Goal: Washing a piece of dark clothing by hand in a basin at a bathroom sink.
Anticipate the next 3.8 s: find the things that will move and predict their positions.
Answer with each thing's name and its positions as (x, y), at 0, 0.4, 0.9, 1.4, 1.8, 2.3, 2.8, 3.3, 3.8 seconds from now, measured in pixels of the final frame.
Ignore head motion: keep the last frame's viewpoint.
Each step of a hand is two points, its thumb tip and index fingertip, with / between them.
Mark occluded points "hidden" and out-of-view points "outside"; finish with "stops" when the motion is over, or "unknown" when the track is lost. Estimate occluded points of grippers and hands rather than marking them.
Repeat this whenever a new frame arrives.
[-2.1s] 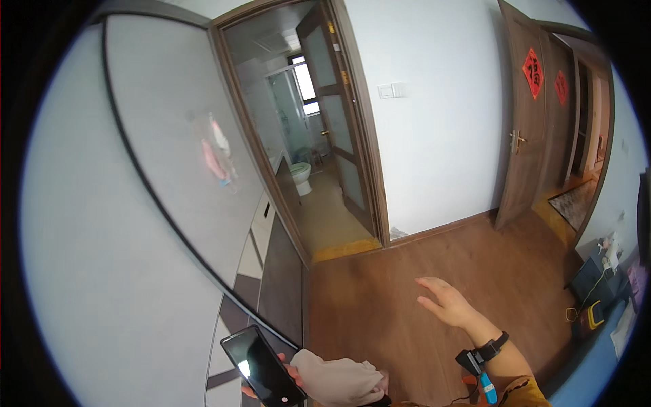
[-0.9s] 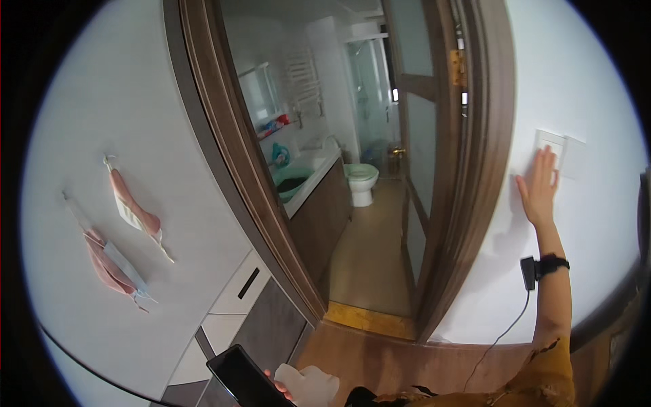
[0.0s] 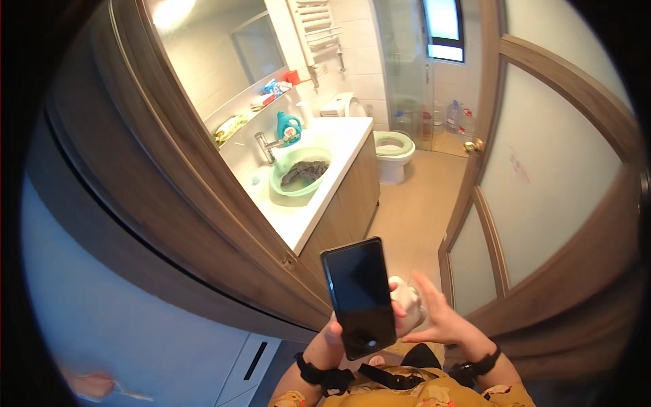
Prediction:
black smartphone: (359, 297) (362, 235) (353, 180) (324, 153) (299, 160) (297, 191) (279, 222) (274, 239) (272, 238)
cream-colored garment: (406, 307) (408, 229) (384, 167) (361, 157) (365, 108) (359, 139) (342, 119) stops
dark gray garment: (304, 173) (304, 173) (304, 173) (304, 173) (304, 173) (304, 173) (304, 173) (306, 173) (315, 162)
left hand: (324, 329)/(392, 285) (348, 251)/(380, 232) (347, 187)/(368, 180) (309, 167)/(336, 156) (289, 181)/(300, 170) (295, 217)/(296, 206) (275, 246)/(280, 232) (276, 263)/(279, 266) (279, 255)/(274, 274)
right hand: (407, 336)/(417, 281) (425, 231)/(412, 222) (398, 161)/(376, 174) (368, 161)/(359, 175) (375, 98)/(365, 102) (372, 122)/(379, 110) (340, 134)/(332, 130) (329, 173)/(314, 175) (319, 161)/(316, 164)

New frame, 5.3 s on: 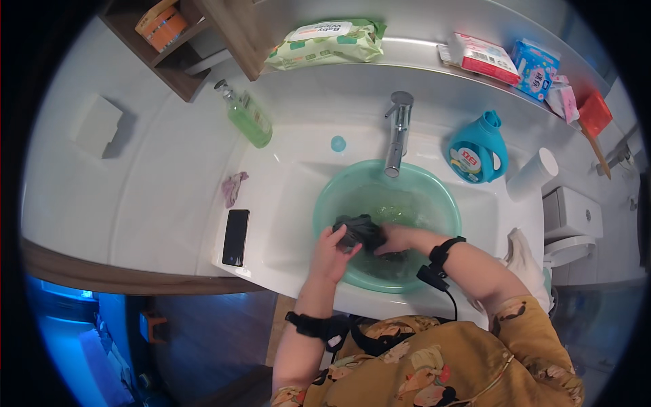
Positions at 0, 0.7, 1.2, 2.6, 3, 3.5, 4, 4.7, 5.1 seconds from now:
dark gray garment: (361, 234) (363, 214) (369, 224) (367, 243) (367, 246) (362, 220) (347, 236) (338, 240) (308, 245)
left hand: (341, 226)/(344, 224) (326, 230)/(332, 228) (353, 238)/(356, 238) (365, 231)/(346, 231) (339, 222)/(367, 218) (345, 204)/(359, 204) (321, 214)/(336, 215) (310, 222)/(324, 218) (275, 233)/(295, 223)
right hand: (381, 258)/(372, 234) (366, 213)/(367, 194) (385, 234)/(379, 219) (387, 245)/(384, 225) (380, 249)/(365, 221) (358, 222)/(366, 204) (409, 201)/(408, 199) (396, 235)/(395, 231) (453, 226)/(461, 212)

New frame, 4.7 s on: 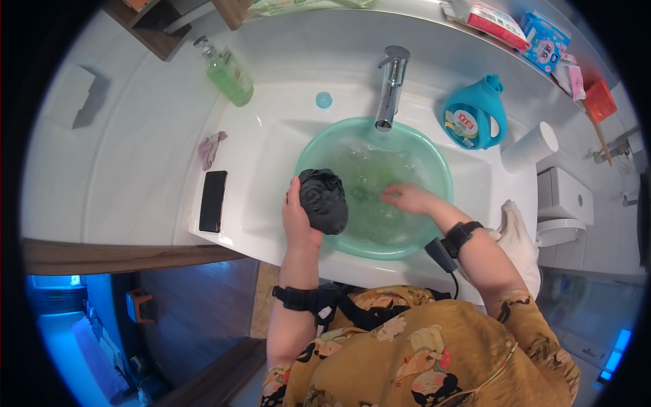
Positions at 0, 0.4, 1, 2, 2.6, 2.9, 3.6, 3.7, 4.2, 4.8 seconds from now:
dark gray garment: (323, 200) (290, 205) (285, 223) (286, 214) (294, 202) (296, 198) (300, 194) (310, 196) (321, 202) (370, 180)
green plastic basin: (373, 188) (375, 185) (384, 187) (416, 195) (417, 220) (416, 226) (380, 188) (376, 186) (373, 187) (362, 185)
left hand: (293, 180)/(309, 177) (255, 193)/(276, 182) (248, 212)/(271, 199) (256, 198)/(278, 189) (267, 182)/(289, 177) (269, 177)/(291, 174) (268, 169)/(296, 164) (280, 169)/(307, 165) (300, 178)/(319, 178) (346, 149)/(369, 151)
right hand: (385, 198)/(384, 194) (445, 193)/(454, 179) (452, 185)/(449, 178) (483, 194)/(479, 176) (498, 217)/(511, 249) (480, 240)/(501, 273) (460, 206)/(454, 213) (449, 208)/(450, 211) (424, 230)/(434, 195) (403, 179)/(416, 160)

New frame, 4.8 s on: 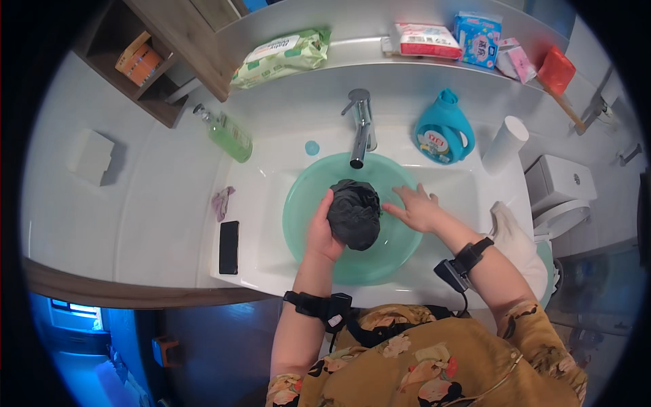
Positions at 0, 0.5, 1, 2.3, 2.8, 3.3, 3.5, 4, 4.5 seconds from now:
dark gray garment: (354, 214) (348, 237) (347, 226) (357, 239) (364, 234) (366, 236) (365, 237) (359, 236) (352, 235)
blue detergent bottle: (444, 129) (444, 129) (448, 164) (401, 217) (408, 220) (404, 223) (402, 222) (408, 213) (437, 164)
left hand: (328, 191)/(349, 188) (332, 219)/(342, 218) (318, 210)/(344, 203) (333, 217)/(356, 211) (340, 212)/(363, 208) (345, 214)/(364, 211) (345, 215)/(363, 211) (335, 214)/(359, 208) (320, 215)/(348, 207)
right hand: (386, 206)/(399, 187) (458, 121)/(469, 109) (454, 169)/(465, 151) (420, 233)/(423, 199) (421, 237)/(435, 206) (419, 241)/(430, 209) (419, 240)/(429, 209) (416, 232)/(417, 199) (444, 168)/(446, 146)

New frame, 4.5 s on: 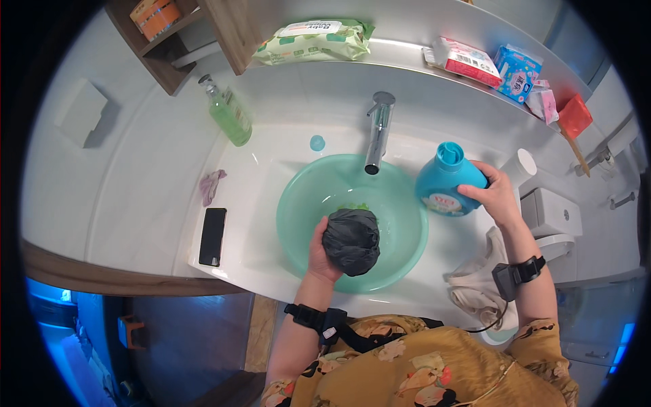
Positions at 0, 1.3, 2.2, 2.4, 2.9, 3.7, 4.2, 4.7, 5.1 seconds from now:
dark gray garment: (352, 241) (347, 221) (361, 233) (356, 226) (347, 243) (336, 228) (344, 219) (356, 215) (330, 217)
blue detergent bottle: (451, 183) (453, 151) stops
left hand: (321, 216)/(351, 212) (337, 216)/(347, 214) (349, 226)/(354, 222) (343, 228)/(340, 215) (342, 231)/(350, 228) (324, 218)/(336, 211) (335, 208)/(340, 209) (343, 210)/(349, 212) (328, 209)/(339, 206)
right hand: (459, 189)/(461, 167) (340, 232)/(335, 214) (367, 204)/(361, 201) (363, 210)/(352, 211) (347, 232)/(343, 221) (338, 231)/(339, 214) (340, 208)/(343, 192) (348, 194)/(351, 186) (325, 232)/(318, 215)

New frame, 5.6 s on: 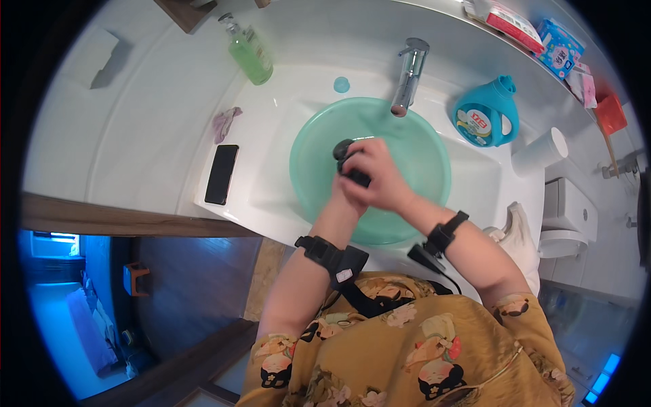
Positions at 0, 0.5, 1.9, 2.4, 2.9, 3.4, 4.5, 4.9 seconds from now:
dark gray garment: (352, 165) (385, 169) (382, 163) (371, 161) (368, 156) (370, 166) (383, 161) (387, 157)
left hand: (344, 149)/(362, 146) (364, 158)/(371, 158) (375, 160)/(367, 145) (362, 150)/(357, 148) (349, 139)/(356, 139) (375, 155)/(373, 148) (360, 140)/(384, 142) (371, 144)/(379, 145)
right hand: (353, 181)/(343, 161) (400, 145)/(392, 144) (397, 151)/(393, 148) (384, 151)/(384, 139) (380, 137)/(381, 128) (363, 153)/(362, 137) (391, 169)/(377, 143) (382, 141)/(378, 136)

